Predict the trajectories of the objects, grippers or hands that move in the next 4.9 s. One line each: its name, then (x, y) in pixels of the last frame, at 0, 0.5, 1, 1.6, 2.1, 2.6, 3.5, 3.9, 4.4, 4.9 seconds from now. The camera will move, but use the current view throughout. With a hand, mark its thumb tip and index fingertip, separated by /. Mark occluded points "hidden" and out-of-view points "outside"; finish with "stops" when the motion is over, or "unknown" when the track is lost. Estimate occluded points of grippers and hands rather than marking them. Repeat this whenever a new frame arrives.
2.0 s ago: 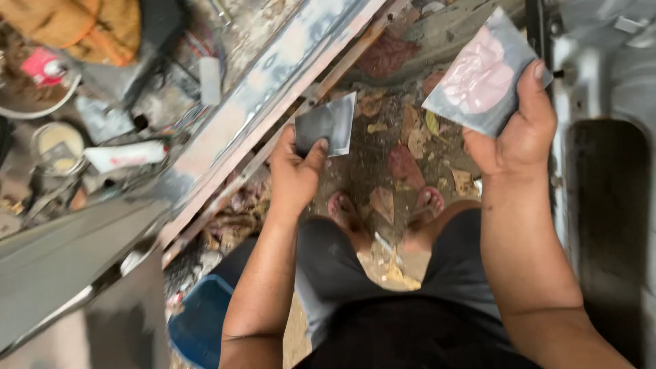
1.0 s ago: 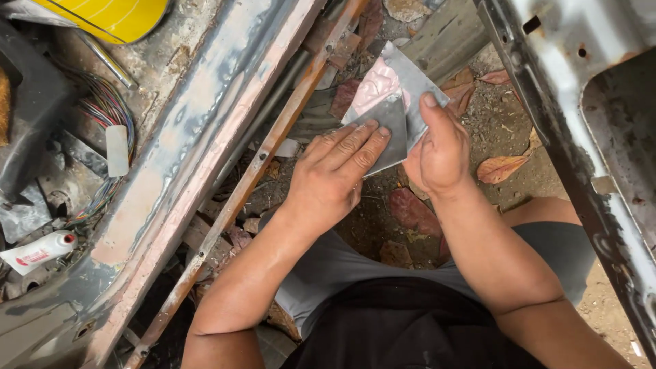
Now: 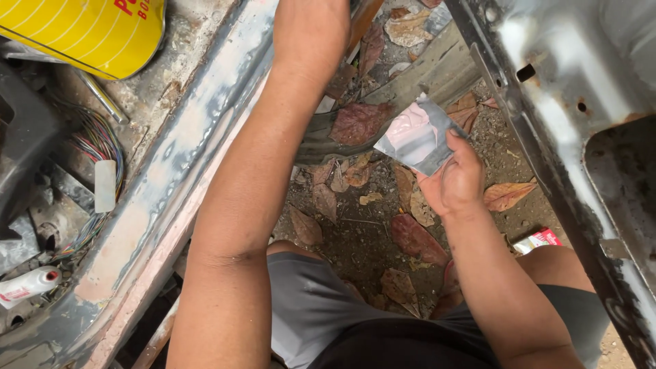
flat metal putty spreader: (361, 47) outside (359, 6) outside outside outside (351, 10) (347, 13) (318, 95) (331, 130)
metal spreader plate with pink filler: (420, 136) (415, 147) (413, 149) (412, 153) (415, 150) (414, 149) (412, 152) (412, 154) (407, 136) (391, 139)
right hand: (450, 135)/(428, 115) (443, 146)/(423, 127) (439, 148)/(421, 130) (437, 151)/(419, 135) (441, 149)/(426, 131) (439, 149)/(422, 131) (437, 152)/(421, 135) (437, 152)/(420, 137) (434, 123)/(417, 114) (423, 131)/(401, 117)

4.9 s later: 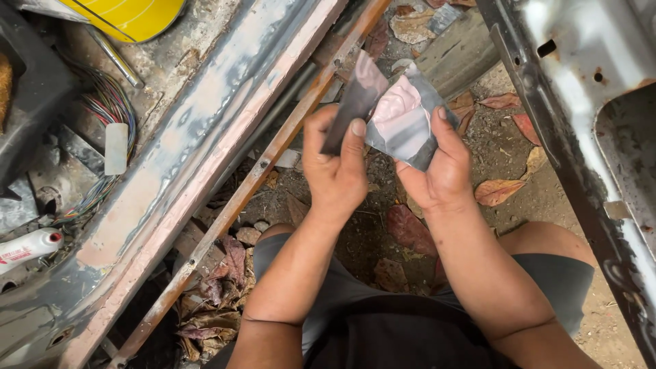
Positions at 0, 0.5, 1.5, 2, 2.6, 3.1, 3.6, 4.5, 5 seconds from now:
flat metal putty spreader: (353, 103) (357, 158) (341, 153) (308, 142) (356, 165) (341, 85) (347, 3) (354, 26) outside
metal spreader plate with pink filler: (408, 118) (425, 106) (413, 109) (406, 117) (405, 129) (411, 100) (406, 119) (401, 127) (401, 131)
left hand: (353, 124)/(351, 108) (351, 159)/(359, 129) (319, 168)/(344, 145) (303, 158)/(285, 162) (349, 181)/(362, 157) (324, 107)/(341, 94) (327, 12)/(324, 0) (353, 51)/(350, 8) (354, 5)/outside
right hand: (443, 110)/(420, 95) (455, 104)/(438, 83) (442, 104)/(426, 85) (437, 102)/(403, 88) (434, 104)/(397, 104) (453, 80)/(428, 71) (440, 100)/(414, 99) (433, 110)/(410, 109) (434, 115)/(411, 113)

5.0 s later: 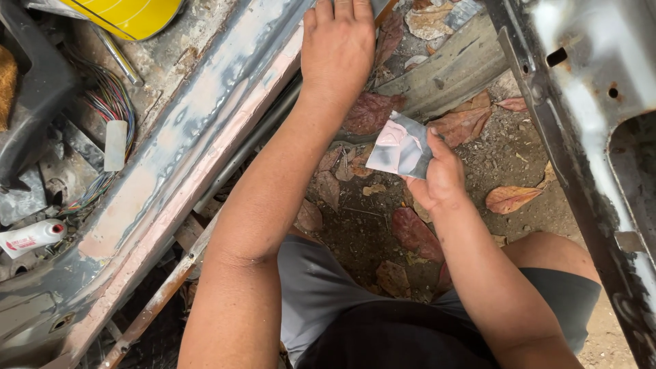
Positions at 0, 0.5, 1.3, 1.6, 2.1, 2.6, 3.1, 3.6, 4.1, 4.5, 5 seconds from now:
flat metal putty spreader: (354, 6) (356, 8) (383, 118) (380, 132) (338, 150) (323, 133) (304, 60) (310, 66) (346, 132) (321, 155) (327, 174)
metal spreader plate with pink filler: (401, 146) (400, 145) (403, 143) (404, 141) (402, 120) (411, 117) (389, 138) (389, 138) (382, 133) (374, 128) (379, 114)
left hand: (356, 22)/outside (357, 23)/outside (364, 141)/(381, 115) (365, 160)/(378, 134) (323, 174)/(336, 150) (313, 159)/(326, 135) (311, 81)/(300, 47) (320, 88)/(307, 52) (324, 159)/(345, 124) (301, 186)/(319, 150) (309, 188)/(335, 160)
right hand: (434, 131)/(411, 128) (431, 131)/(408, 127) (431, 119)/(407, 109) (426, 120)/(400, 106) (436, 113)/(404, 93) (448, 108)/(428, 92) (420, 127)/(401, 120) (420, 128)/(402, 120) (405, 117)/(382, 106) (409, 119)/(381, 101) (408, 108)/(387, 92)

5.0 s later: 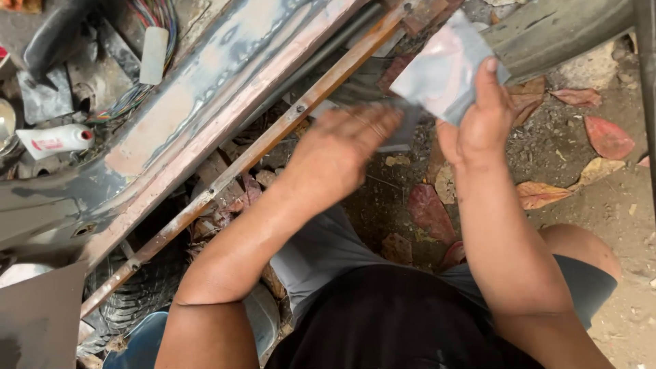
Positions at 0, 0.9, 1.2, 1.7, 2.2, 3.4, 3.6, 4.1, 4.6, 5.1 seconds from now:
flat metal putty spreader: (381, 125) (327, 40) (329, 51) (338, 32) (365, 89) (277, 86) (279, 80) (281, 89) (291, 70) (251, 120)
metal spreader plate with pink filler: (449, 70) (401, 88) (402, 89) (402, 94) (387, 95) (372, 88) (370, 92) (368, 96) (369, 100) (339, 122)
left hand: (357, 138)/(395, 111) (334, 68)/(329, 25) (339, 84)/(335, 41) (346, 59)/(338, 15) (346, 125)/(361, 86) (288, 111)/(280, 68) (291, 105)/(279, 65) (297, 120)/(287, 77) (306, 95)/(291, 53) (267, 140)/(255, 101)
right hand: (489, 66)/(463, 46) (438, 78)/(410, 65) (437, 79)/(408, 67) (434, 81)/(405, 69) (405, 75)/(381, 69) (405, 72)/(381, 61) (402, 78)/(379, 69) (399, 82)/(375, 75) (397, 85)/(373, 77) (364, 104)/(343, 98)

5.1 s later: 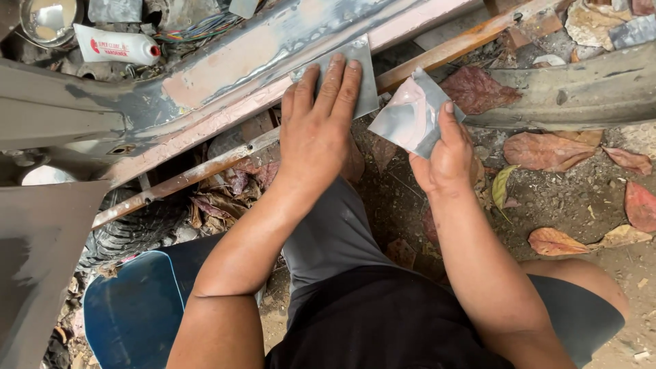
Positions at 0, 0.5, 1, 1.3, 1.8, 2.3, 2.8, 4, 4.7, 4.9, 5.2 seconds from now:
flat metal putty spreader: (338, 80) (342, 92) (338, 78) (387, 126) (332, 152) (338, 170) (288, 120) (320, 171) (290, 186) (206, 184) (205, 177)
metal spreader plate with pink filler: (414, 115) (409, 120) (395, 125) (407, 141) (408, 113) (391, 109) (411, 115) (364, 134) (371, 113) (364, 143) (361, 153)
left hand: (343, 106)/(354, 62) (345, 121)/(362, 80) (348, 110)/(355, 67) (367, 151)/(385, 121) (321, 169)/(347, 146) (334, 191)/(347, 157) (307, 138)/(302, 103) (307, 189)/(313, 159) (277, 205)/(290, 179) (226, 199)/(208, 169) (223, 189)/(207, 159)
right hand: (452, 106)/(427, 92) (443, 112)/(419, 99) (425, 115)/(399, 97) (426, 115)/(397, 103) (450, 107)/(422, 79) (431, 104)/(412, 75) (450, 117)/(425, 91) (391, 124)/(372, 97) (403, 125)/(393, 82) (391, 143)/(378, 112) (388, 155)/(372, 123)

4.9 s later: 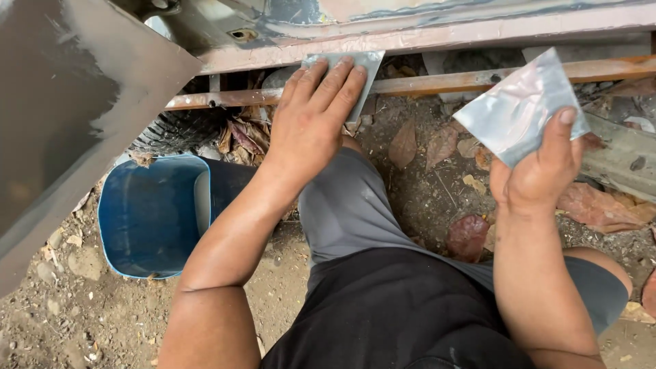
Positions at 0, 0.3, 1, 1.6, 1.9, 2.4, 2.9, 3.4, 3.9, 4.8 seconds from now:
flat metal putty spreader: (343, 82) (339, 76) (335, 91) (348, 64) (367, 83) (411, 127) (408, 109) (443, 113) (420, 69) (385, 156)
metal spreader plate with pink filler: (523, 109) (514, 117) (510, 126) (496, 124) (473, 116) (481, 94) (519, 91) (503, 118) (494, 111) (520, 105)
left hand: (347, 108)/(361, 65) (342, 99)/(358, 57) (341, 112)/(354, 73) (358, 88)/(371, 42) (362, 114)/(382, 70) (417, 132)/(434, 96) (404, 106)/(402, 96) (438, 108)/(440, 104) (411, 90)/(413, 69) (396, 160)/(400, 130)
right hand: (574, 113)/(548, 85) (564, 123)/(536, 94) (556, 130)/(531, 105) (545, 126)/(513, 108) (514, 115)/(489, 86) (524, 90)/(499, 61) (577, 94)/(542, 60) (579, 124)/(473, 86) (536, 111)/(516, 92) (564, 112)/(545, 81)

